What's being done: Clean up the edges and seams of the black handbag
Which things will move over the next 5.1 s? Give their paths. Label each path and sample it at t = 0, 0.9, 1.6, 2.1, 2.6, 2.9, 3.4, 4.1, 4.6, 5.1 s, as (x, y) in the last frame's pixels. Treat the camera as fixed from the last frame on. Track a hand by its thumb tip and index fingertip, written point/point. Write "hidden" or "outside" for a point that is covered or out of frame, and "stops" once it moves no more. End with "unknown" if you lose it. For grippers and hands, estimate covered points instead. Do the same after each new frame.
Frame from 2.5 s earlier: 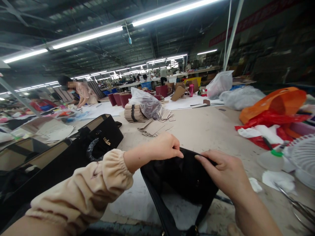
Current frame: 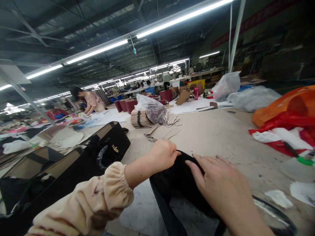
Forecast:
black handbag: (180, 184) (201, 193) (204, 193) (200, 193) (200, 192) (201, 192) (199, 192) (210, 219) outside (212, 234)
left hand: (181, 153)/(173, 157) (196, 165)/(196, 149) (204, 159)/(196, 159) (203, 160)/(198, 160) (195, 170)/(182, 164) (193, 162)/(183, 161) (192, 168)/(185, 155) (170, 167)/(167, 168) (173, 169)/(171, 162) (191, 172)/(194, 167)
right hand: (193, 164)/(193, 157) (217, 169)/(224, 180) (219, 169)/(225, 179) (210, 169)/(213, 160) (211, 163)/(215, 172) (212, 163)/(216, 171) (211, 165)/(207, 156) (202, 165)/(209, 172) (204, 176)/(212, 192) (211, 179)/(218, 195)

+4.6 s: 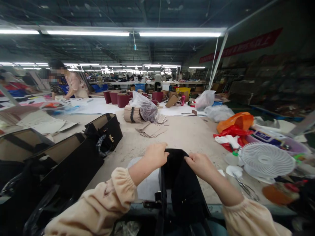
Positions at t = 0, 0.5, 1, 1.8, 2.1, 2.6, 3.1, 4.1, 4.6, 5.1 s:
black handbag: (183, 186) (186, 183) (188, 182) (186, 179) (186, 178) (185, 178) (185, 178) (184, 177) stops
left hand: (167, 153)/(166, 149) (179, 154)/(180, 152) (182, 152)/(180, 153) (176, 154)/(175, 145) (177, 153)/(175, 146) (178, 150)/(178, 151) (175, 149)/(175, 151) (174, 149)/(173, 148) (176, 150)/(173, 146) (175, 147)/(175, 147)
right hand: (186, 156)/(188, 166) (189, 158)/(191, 167) (188, 156)/(187, 152) (186, 151)/(185, 152) (186, 150)/(185, 152) (185, 150)/(185, 153) (184, 150)/(184, 154) stops

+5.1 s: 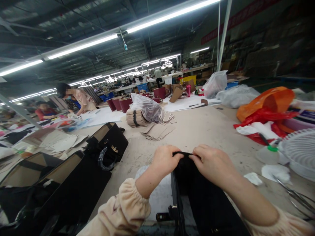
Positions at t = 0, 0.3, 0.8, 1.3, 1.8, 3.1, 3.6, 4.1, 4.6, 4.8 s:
black handbag: (199, 195) (199, 195) (201, 195) (202, 196) (198, 194) (200, 197) (200, 201) (199, 203) (202, 203) (201, 198)
left hand: (182, 155)/(183, 154) (182, 158)/(180, 147) (185, 154)/(186, 153) (183, 154)/(185, 154) (178, 156)/(178, 152) (182, 153)/(183, 155) (180, 152)/(180, 154) (183, 155)/(182, 153) (183, 154)/(181, 154) (181, 153)/(179, 153)
right hand: (194, 155)/(197, 160) (195, 155)/(198, 160) (194, 155)/(197, 159) (191, 155)/(191, 154) (188, 154)/(189, 158) (188, 156)/(188, 157) (187, 155)/(191, 157) (190, 156)/(192, 158) (202, 170)/(208, 177) (223, 177)/(221, 192)

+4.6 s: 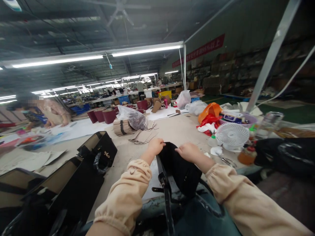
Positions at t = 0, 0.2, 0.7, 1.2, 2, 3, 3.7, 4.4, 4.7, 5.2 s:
black handbag: (178, 170) (178, 169) (177, 167) (178, 168) (178, 162) (171, 150) stops
left hand: (165, 144)/(164, 146) (164, 144)/(163, 145) (164, 144)/(163, 145) (158, 147)/(153, 142) (163, 155)/(163, 146) (171, 138)/(171, 142) (170, 139)/(170, 141) (169, 138)/(170, 140) (169, 138)/(170, 140) (170, 137)/(176, 136)
right hand: (176, 150)/(180, 155) (184, 147)/(186, 159) (193, 165)/(200, 173) (198, 176)/(198, 163) (194, 164)/(192, 163) (182, 140)/(182, 141) (182, 141)/(183, 140) (182, 140)/(183, 141) (182, 140)/(183, 140) (183, 138)/(183, 134)

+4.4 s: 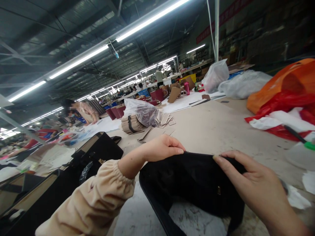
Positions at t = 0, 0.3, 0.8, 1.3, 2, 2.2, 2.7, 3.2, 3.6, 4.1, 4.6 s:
black handbag: (190, 184) (190, 183) (188, 180) (188, 178) (188, 178) (188, 178) (185, 183) (180, 193) (177, 200) (178, 197) (179, 197)
left hand: (183, 152)/(185, 155) (183, 153)/(186, 155) (185, 150)/(200, 148) (177, 150)/(199, 149) (190, 153)/(176, 154) (190, 155)/(175, 154) (188, 162)/(176, 160) (185, 170)/(176, 168) (188, 171)/(180, 175) (186, 170)/(181, 176) (185, 166)/(178, 176)
right hand: (217, 160)/(219, 159) (216, 160)/(220, 157) (218, 155)/(218, 143) (220, 155)/(221, 140) (213, 157)/(230, 134) (214, 158)/(229, 134) (210, 162)/(218, 140) (206, 165)/(207, 161) (209, 171)/(209, 167) (211, 171)/(209, 168) (214, 170)/(207, 164)

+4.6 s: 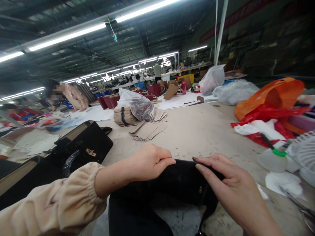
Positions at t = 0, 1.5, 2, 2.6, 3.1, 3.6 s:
black handbag: (165, 189) (170, 188) (171, 193) (167, 187) stops
left hand: (174, 161)/(166, 171) (185, 161)/(185, 165) (184, 162)/(185, 165) (183, 161)/(183, 163) (181, 161)/(182, 161) (176, 160)/(183, 163)

